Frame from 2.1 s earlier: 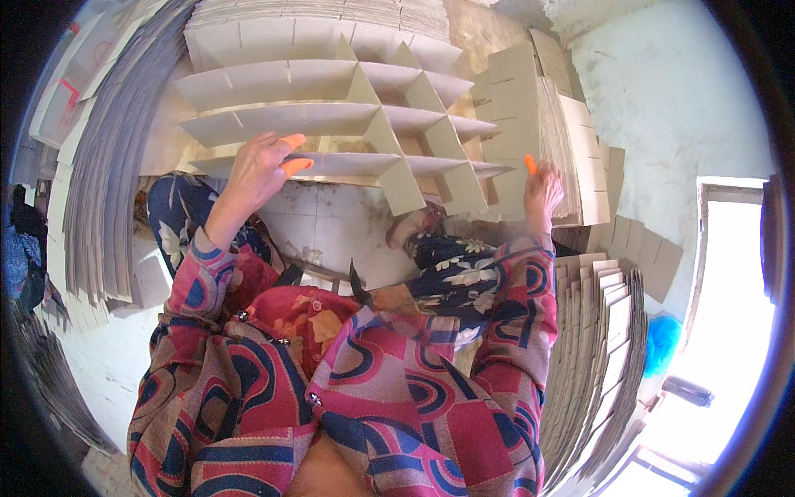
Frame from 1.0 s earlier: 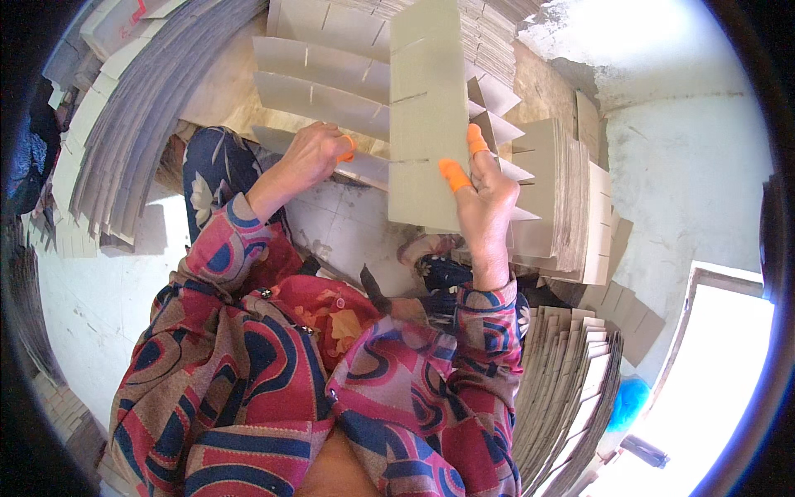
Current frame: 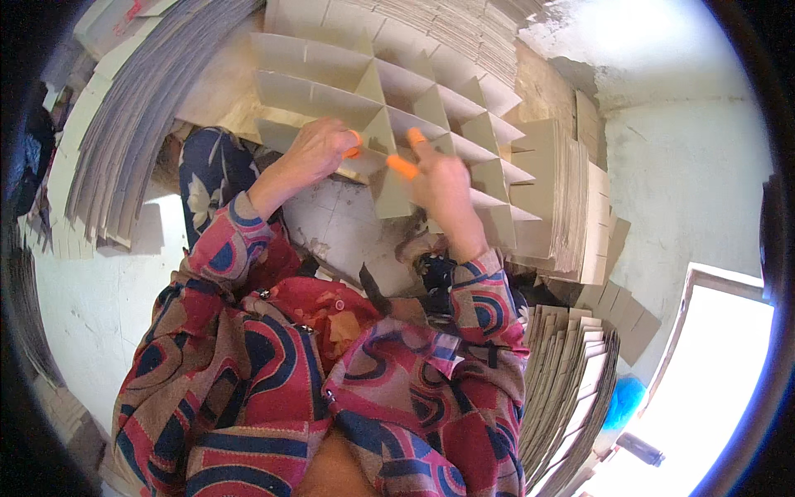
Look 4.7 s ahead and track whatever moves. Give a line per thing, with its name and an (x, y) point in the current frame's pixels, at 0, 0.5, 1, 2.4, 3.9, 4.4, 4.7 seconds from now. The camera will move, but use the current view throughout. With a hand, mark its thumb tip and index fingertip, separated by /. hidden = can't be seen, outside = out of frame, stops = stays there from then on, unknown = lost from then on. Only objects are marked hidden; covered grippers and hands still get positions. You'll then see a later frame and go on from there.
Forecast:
cardboard divider grid: (397, 122) (404, 133) (406, 136) (409, 127) (383, 116) stops
short slotted cardboard strip: (534, 184) (534, 184) (543, 183) (342, 79) (318, 109) (315, 114) hidden
left hand: (353, 151)/(354, 143) (351, 159)/(348, 136) (350, 157)/(348, 135) (300, 138)/(301, 128) (303, 130)/(307, 125) (312, 145)/(336, 91) (331, 99)/(363, 67)
right hand: (405, 164)/(418, 145) (548, 231)/(559, 227) (552, 229)/(557, 227) (372, 135)/(407, 81) (330, 172)/(343, 123) (456, 98)/(487, 84) (401, 146)/(427, 116)

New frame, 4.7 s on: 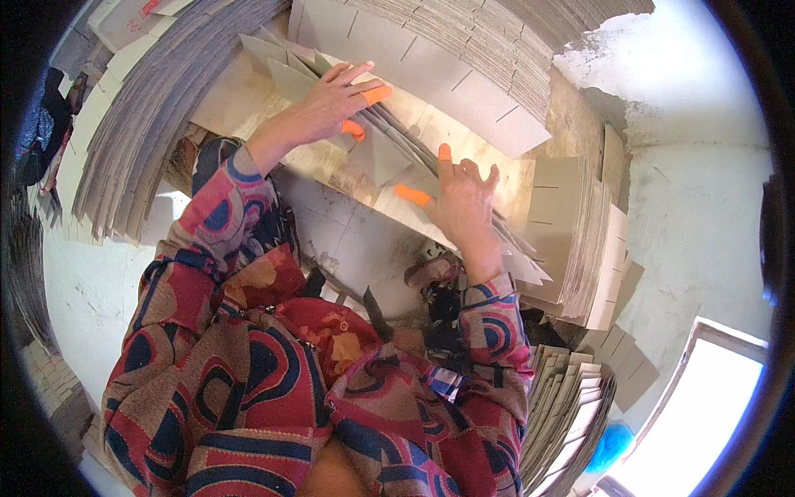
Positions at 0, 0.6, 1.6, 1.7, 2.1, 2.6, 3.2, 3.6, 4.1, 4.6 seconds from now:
cardboard divider grid: (404, 147) (379, 144) (145, 91) hidden hidden hidden hidden hidden hidden hidden
short slotted cardboard strip: hidden hidden (553, 228) (553, 228) (553, 228) (588, 227) (573, 150) (572, 149) (563, 146) (546, 147)
long slotted cardboard strip: hidden hidden hidden hidden (433, 76) (433, 76) (433, 76) (430, 69) (430, 103) (460, 134)
left hand: (355, 120)/(390, 90) (356, 129)/(367, 121) (147, 68)/(142, 58) (132, 66)/(132, 48) (222, 71)/(228, 54) (295, 96)/(293, 79) (468, 92)/(478, 69) (466, 82)/(475, 80) (467, 131)/(472, 131) (484, 163)/(494, 160)
right hand: (421, 177)/(450, 149) (432, 182)/(438, 175) (566, 273)/(577, 266) (565, 265)/(580, 264) (548, 259)/(568, 261) (585, 268)/(589, 269) (552, 200)/(575, 196) (552, 194)/(579, 189) (545, 194)/(573, 186) (527, 192)/(556, 181)

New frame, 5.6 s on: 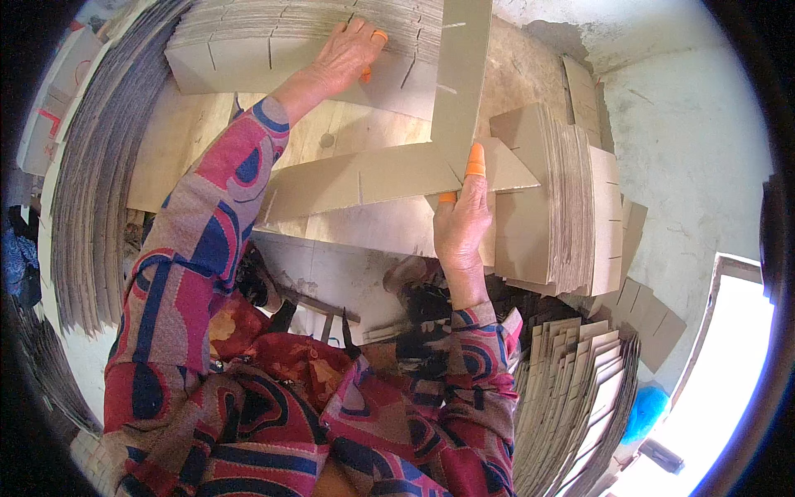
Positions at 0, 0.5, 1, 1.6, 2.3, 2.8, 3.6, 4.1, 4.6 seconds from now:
short slotted cardboard strip: (460, 99) (461, 92) (456, 92) (453, 91) (462, 92) (470, 100) (473, 119) (455, 111) (455, 108)
long slotted cardboard strip: (385, 176) (384, 174) (382, 177) (382, 177) (385, 178) (389, 190) (389, 198) (381, 205) (379, 206)
long slotted cardboard strip: (304, 65) (302, 64) (304, 69) (318, 69) (335, 77) (340, 87) (385, 120) (381, 139) (378, 140)
long slotted cardboard strip: hidden hidden hidden hidden hidden hidden (304, 65) (304, 65) (323, 64)
left hand: (364, 67)/(375, 42) (361, 63)/(374, 45) (364, 66)/(365, 62) (360, 66)/(363, 60) (385, 67)/(390, 65) (389, 75)/(390, 73) (424, 122)/(425, 111) (372, 65)/(373, 37) (364, 52)/(369, 47)
right hand: (450, 192)/(481, 146) (450, 190)/(484, 143) (445, 191)/(479, 144) (444, 192)/(472, 142) (445, 193)/(478, 147) (450, 198)/(487, 154) (455, 208)/(485, 163) (450, 217)/(474, 168) (452, 214)/(476, 168)

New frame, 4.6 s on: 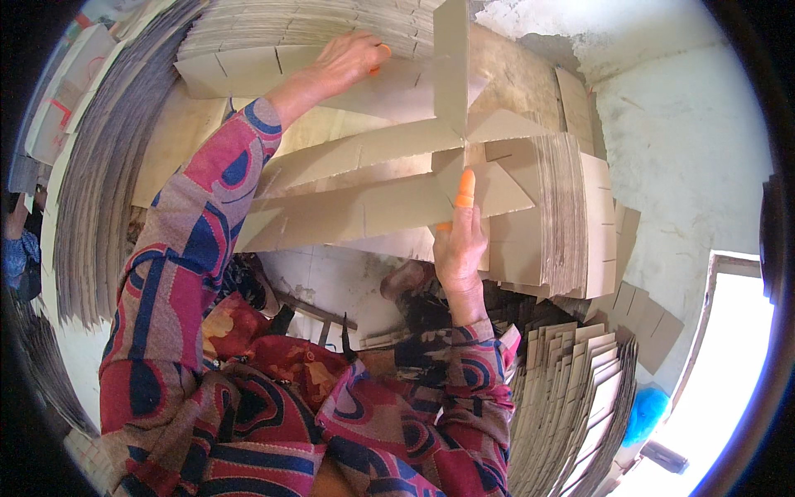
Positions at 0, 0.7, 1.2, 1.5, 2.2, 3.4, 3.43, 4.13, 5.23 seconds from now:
short slotted cardboard strip: (451, 118) (451, 121) (475, 148) (443, 185) (445, 170) (453, 199) (453, 201) hidden (440, 160)
long slotted cardboard strip: (379, 207) (378, 211) (389, 243) (356, 248) (353, 212) (348, 223) (347, 224) (345, 233) (347, 225)
long slotted cardboard strip: (379, 145) (385, 149) (396, 177) (358, 197) (354, 174) (340, 177) (340, 179) (326, 177) (332, 174)
long slotted cardboard strip: (329, 75) (317, 71) (377, 97) (340, 136) (345, 142) (331, 147) (331, 147) (313, 145) (322, 127)
short slotted cardboard strip: hidden hidden hidden (517, 194) (517, 194) (600, 164) (595, 161) (418, 179) (389, 183)
left hand: (367, 65)/(371, 60) (388, 61)/(399, 61) (414, 84)/(420, 85) (394, 133)/(398, 127) (293, 202)/(296, 198) (321, 235)/(326, 207) (322, 235)/(327, 207) (333, 229)/(345, 222) (320, 114)/(318, 110)
right hand: (448, 219)/(470, 174) (443, 227)/(468, 182) (485, 259)/(505, 203) (474, 255)/(473, 206) (479, 228)/(479, 190) (575, 233)/(598, 219) (569, 231)/(596, 213) (454, 238)/(476, 191) (425, 235)/(425, 192)

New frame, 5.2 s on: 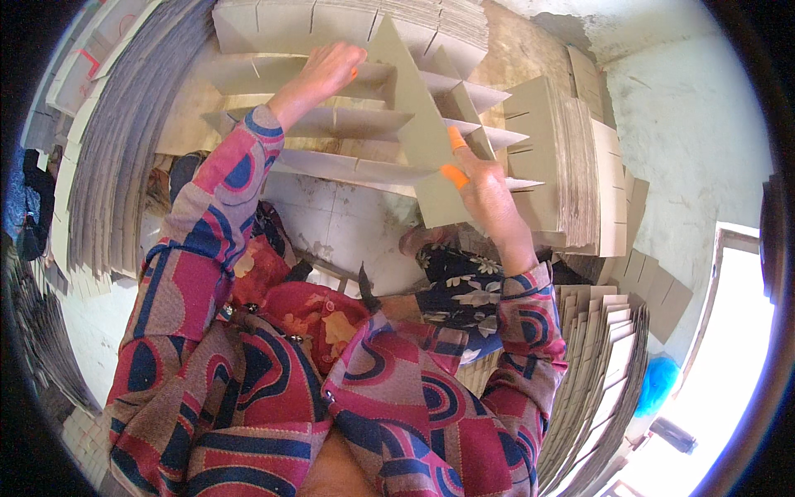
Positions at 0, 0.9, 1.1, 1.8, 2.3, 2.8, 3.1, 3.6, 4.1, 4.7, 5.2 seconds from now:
short slotted cardboard strip: (462, 114) (480, 144) (480, 144) (472, 125) (468, 115) (469, 131) (481, 153) (472, 145) stops
long slotted cardboard strip: (373, 171) (379, 170) (379, 170) (346, 170) (347, 170) (344, 168) (349, 168) (395, 174) (377, 171) (373, 170) (369, 170)
long slotted cardboard strip: (360, 124) (373, 123) (373, 123) (340, 118) (335, 119) (340, 116) (356, 117) (396, 124) (376, 119) (370, 119) (365, 118)
long slotted cardboard strip: (354, 77) (366, 81) (366, 81) (335, 77) (318, 77) (330, 74) (349, 74) (382, 79) (365, 78) stops
short slotted cardboard strip: (420, 122) (415, 134) (415, 134) hidden hidden (404, 116) (415, 136) stops
short slotted cardboard strip: (532, 147) (532, 147) (542, 143) (385, 101) (353, 103) (340, 115) (341, 128) stops
short slotted cardboard strip: hidden hidden hidden (534, 150) (534, 150) (534, 150) (534, 150) (534, 150) (536, 142) (576, 145) (570, 140)
left hand: (352, 66)/(350, 63) (314, 151)/(316, 116) (314, 166)/(315, 133) (318, 166)/(321, 156) (320, 163)/(323, 159) (318, 163)/(323, 157) (323, 161)/(331, 148) (316, 173)/(319, 141) (312, 168)/(311, 139) (293, 165)/(286, 137) (295, 166)/(291, 139)
right hand: (452, 173)/(453, 132) (557, 195)/(566, 187) (561, 198)/(569, 191) (449, 152)/(468, 109) (416, 149)/(422, 104) (377, 156)/(375, 116) (365, 182)/(373, 143) (553, 199)/(564, 189) (559, 192)/(562, 189) (584, 193)/(584, 195) (580, 193)/(578, 192)

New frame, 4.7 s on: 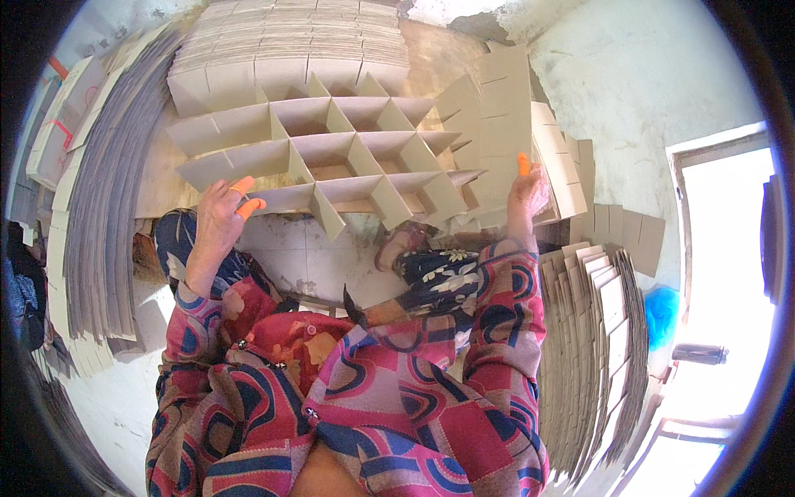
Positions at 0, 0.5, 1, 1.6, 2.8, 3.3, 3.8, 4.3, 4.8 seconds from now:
short slotted cardboard strip: (416, 149) (415, 149) (416, 148) (418, 152) (412, 136) (412, 142) (412, 139) (414, 145) (436, 152)
long slotted cardboard strip: (329, 194) (326, 195) (326, 194) (325, 194) (312, 196) (305, 193) (308, 185) (315, 188) (311, 195)
long slotted cardboard strip: (317, 150) (313, 150) (316, 149) (311, 151) (294, 152) (279, 133) (286, 142) (286, 147) (294, 146)
long slotted cardboard strip: (302, 117) (300, 116) (301, 114) (298, 116) (278, 114) (264, 103) (261, 108) (261, 112) (275, 108)
short slotted cardboard strip: (299, 162) (297, 163) (297, 161) (296, 167) hidden hidden (285, 132) (294, 147) (314, 156)
short slotted cardboard strip: (504, 124) (499, 122) (479, 143) (532, 101) (228, 146) (226, 154) (227, 153) (229, 157) (253, 166)
left hand: (259, 205)/(249, 181) (261, 206)/(254, 182) (266, 206)/(258, 182) (259, 211)/(249, 183) (244, 207)/(248, 197) (247, 207)/(249, 197) (250, 195)/(248, 194) (250, 196)/(249, 191) (245, 181)/(249, 126)
right hand: (527, 166)/(528, 167) (524, 167)/(523, 167) (512, 168)/(515, 171) (541, 156)/(543, 155) (266, 171)/(265, 132) (267, 182)/(266, 146) (262, 179)/(257, 151) (268, 205)/(259, 172) (347, 100)/(373, 68)

